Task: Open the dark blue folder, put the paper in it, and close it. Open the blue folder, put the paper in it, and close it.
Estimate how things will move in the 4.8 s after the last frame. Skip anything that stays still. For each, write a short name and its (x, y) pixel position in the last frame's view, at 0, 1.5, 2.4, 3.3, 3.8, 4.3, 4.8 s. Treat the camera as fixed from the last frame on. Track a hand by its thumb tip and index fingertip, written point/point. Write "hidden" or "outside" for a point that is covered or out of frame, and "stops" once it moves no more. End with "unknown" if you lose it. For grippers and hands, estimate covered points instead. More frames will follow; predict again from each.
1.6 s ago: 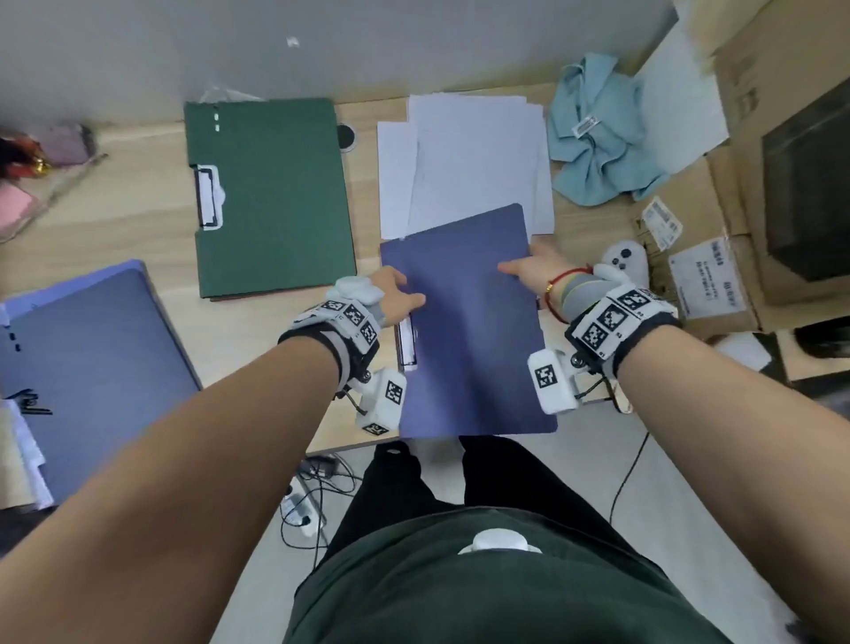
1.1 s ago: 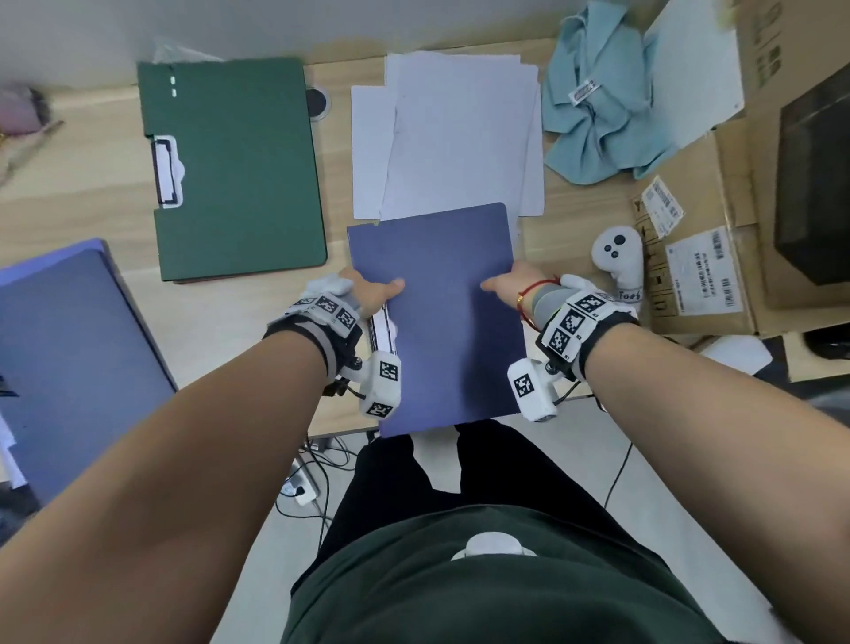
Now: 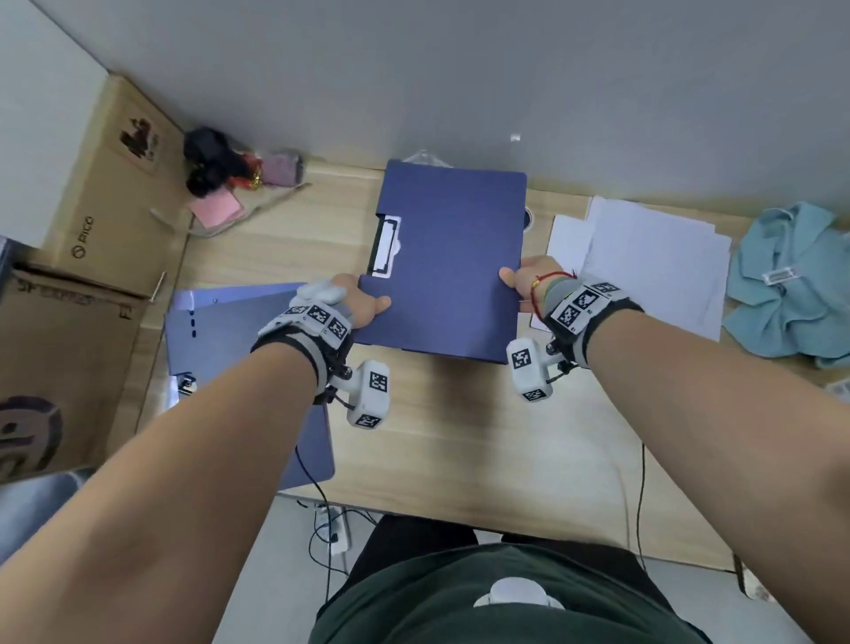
dark blue clip folder: (448, 259) (446, 241) stops
dark blue clip folder: (236, 345) (271, 378) (317, 351) (569, 394) (586, 417) (529, 431) (508, 407)
left hand: (396, 294)/(366, 301) (232, 404)/(198, 400) (238, 353)/(231, 395) (510, 394)/(512, 393) (556, 396)/(526, 398) (480, 295)/(457, 293) (417, 342)/(398, 328)
right hand: (496, 273)/(501, 277) (311, 388)/(316, 383) (364, 352)/(359, 339) (642, 414)/(638, 387) (683, 397)/(668, 422) (529, 366)/(516, 368) (541, 405)/(546, 407)

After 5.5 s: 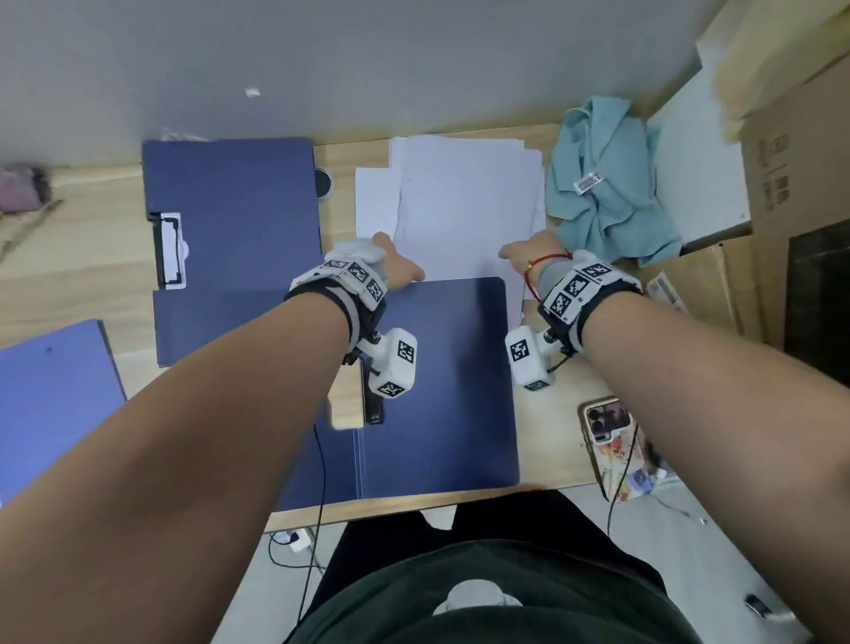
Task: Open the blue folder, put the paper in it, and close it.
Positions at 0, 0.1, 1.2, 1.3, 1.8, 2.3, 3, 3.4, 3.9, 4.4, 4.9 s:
dark blue clip folder: (398, 401) (398, 401) (398, 401) (398, 401) (398, 401) (398, 401) (398, 401) (398, 401) (398, 401) (355, 358) (353, 346)
stack of white paper: (461, 219) (462, 218) (482, 107) (462, 104) (431, 206) (420, 301) (426, 289) (428, 287) (455, 384) (462, 393) (451, 386)
left hand: (426, 275)/(385, 249) (435, 268)/(388, 243) (421, 180)/(409, 158) (399, 181)/(387, 164) (360, 288)/(357, 265) (359, 310)/(339, 304) (351, 295)/(345, 299) (378, 308)/(361, 302) (369, 361)/(366, 356) (397, 392)/(371, 386) (378, 388)/(371, 382)
right hand: (505, 253)/(524, 252) (506, 251)/(526, 250) (496, 196)/(518, 167) (492, 197)/(504, 167) (463, 285)/(468, 263) (473, 317)/(481, 290) (488, 300)/(497, 291) (485, 300)/(485, 288) (493, 359)/(500, 357) (504, 382)/(515, 377) (486, 373)/(499, 372)

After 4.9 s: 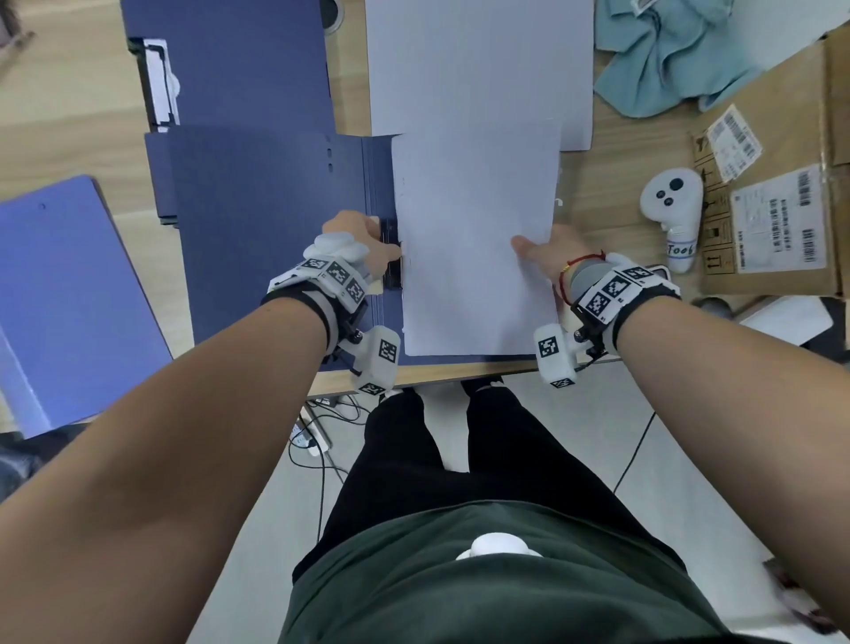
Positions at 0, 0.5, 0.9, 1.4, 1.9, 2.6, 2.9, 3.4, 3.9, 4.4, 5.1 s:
dark blue clip folder: (365, 206) (359, 207) (359, 205) (363, 201) (363, 209) (333, 253) (354, 264) (464, 251) (463, 234) (296, 92) (229, 82)
stack of white paper: (475, 242) (459, 240) (457, 241) (460, 241) (439, 248) (439, 248) (439, 248) hidden hidden hidden hidden
left hand: (394, 250)/(387, 245) (392, 255)/(389, 240) (401, 252)/(388, 241) (398, 252)/(380, 243) (391, 235)/(354, 227) (214, 206)/(190, 233) (282, 28)/(315, 148) (413, 238)/(386, 248) (422, 211)/(394, 218) (204, 65)/(192, 106) (178, 176)/(160, 179)
right hand: (512, 236)/(526, 241) (504, 230)/(538, 227) (492, 232)/(532, 229) (494, 234)/(525, 231) (517, 222)/(525, 214) (379, 243)/(423, 251) (325, 85)/(338, 167) (509, 231)/(536, 224) (510, 234)/(537, 226) (394, 122)/(386, 117) (281, 119)/(316, 115)

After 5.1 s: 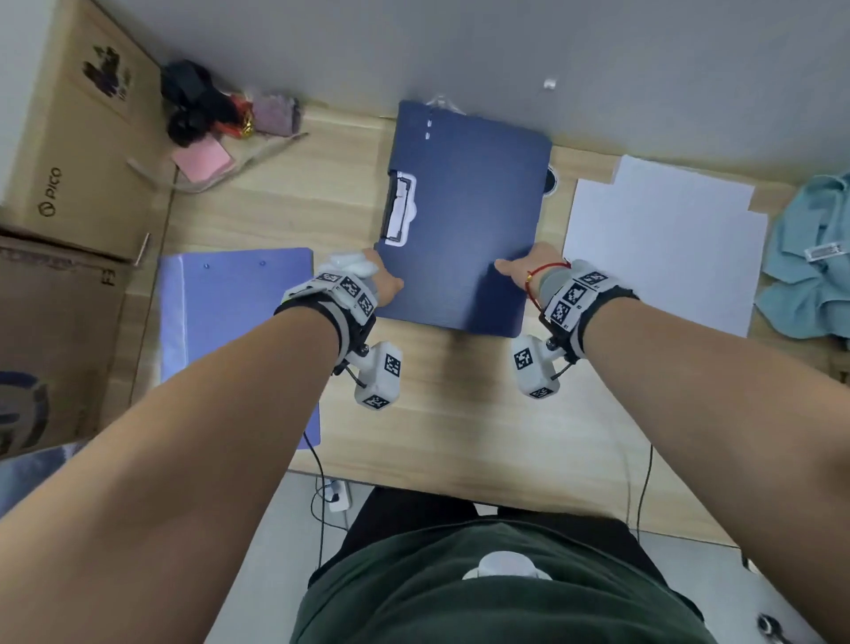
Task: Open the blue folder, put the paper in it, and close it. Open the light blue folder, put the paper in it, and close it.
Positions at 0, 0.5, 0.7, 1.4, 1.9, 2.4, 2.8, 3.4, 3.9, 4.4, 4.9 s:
light blue folder: (232, 312) (232, 312) (232, 312) (232, 312) (258, 338) (282, 344) (296, 274) (598, 371) (621, 412) (577, 430) (527, 402)
left hand: (403, 282)/(379, 276) (392, 269)/(376, 265) (394, 272)/(380, 265) (317, 288)/(293, 311) (239, 399)/(189, 388) (229, 365)/(206, 406) (224, 310)/(217, 311) (575, 414)/(513, 341) (665, 421)/(576, 380) (530, 332)/(509, 305) (420, 347)/(415, 309)
right hand: (499, 261)/(519, 260) (486, 259)/(518, 258) (483, 262)/(522, 253) (392, 261)/(402, 257) (305, 364)/(323, 364) (322, 367)/(342, 361) (336, 300)/(355, 283) (665, 391)/(699, 362) (753, 375)/(720, 398) (637, 333)/(600, 358) (580, 366)/(585, 369)

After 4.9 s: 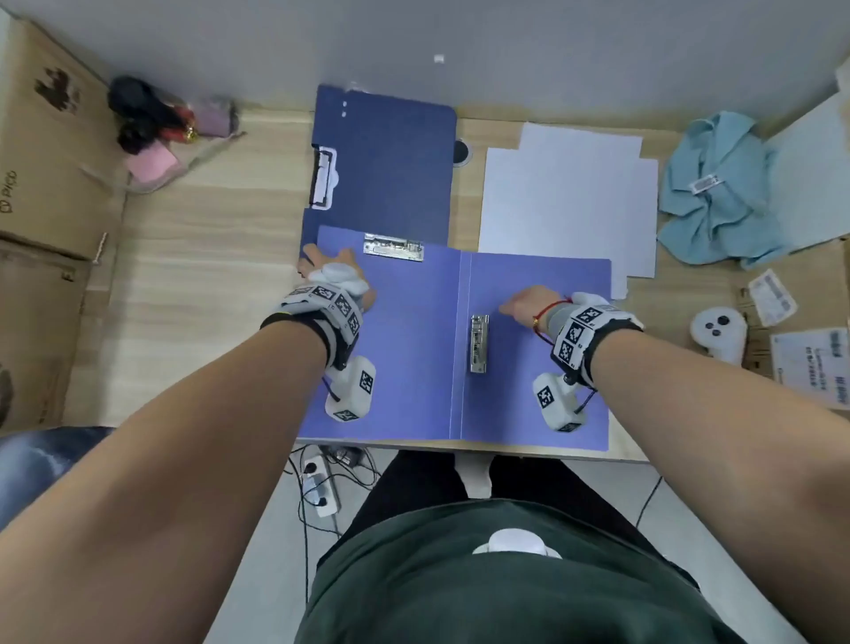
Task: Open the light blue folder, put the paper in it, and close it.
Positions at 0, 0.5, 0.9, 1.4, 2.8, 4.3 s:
stack of white paper: (568, 212) (568, 212) (557, 214) (562, 221) (577, 248) (556, 340)
left hand: (349, 295)/(345, 266) (448, 213)/(436, 191) (504, 244)/(511, 208) (506, 240)/(509, 216) (522, 250)/(508, 246) (477, 372)/(472, 374)
right hand: (503, 306)/(513, 313) (563, 250)/(563, 251) (568, 201)/(579, 155) (568, 201)/(588, 167) (629, 273)/(634, 255) (597, 340)/(626, 339)

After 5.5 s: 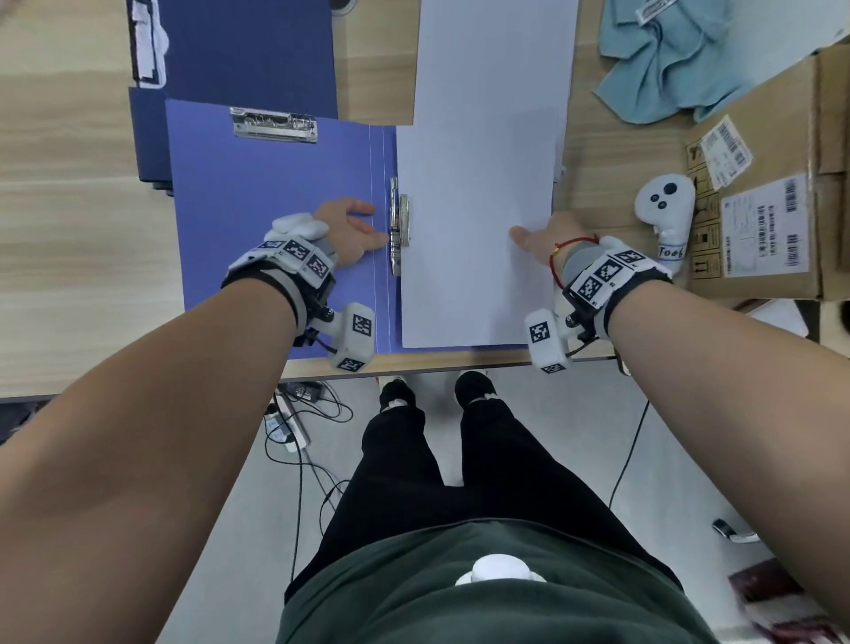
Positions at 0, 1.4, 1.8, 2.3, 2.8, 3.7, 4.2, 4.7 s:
light blue folder: (381, 232) (380, 234) (378, 234) (378, 234) (380, 236) (367, 266) stops
stack of white paper: (494, 56) (494, 56) (494, 56) (494, 56) (494, 56) (505, 16) outside outside
left hand: (388, 236)/(372, 216) (392, 251)/(387, 242) (404, 264)/(383, 249) (410, 270)/(384, 249) (407, 271)/(383, 250) (475, 102)/(421, 100) (454, 117)/(424, 116) outside
right hand: (517, 226)/(554, 222) (512, 228)/(550, 222) (512, 228)/(551, 223) (512, 227)/(550, 220) (545, 252)/(563, 254) (535, 95)/(575, 88) (554, 84)/(568, 78) (556, 12)/outside

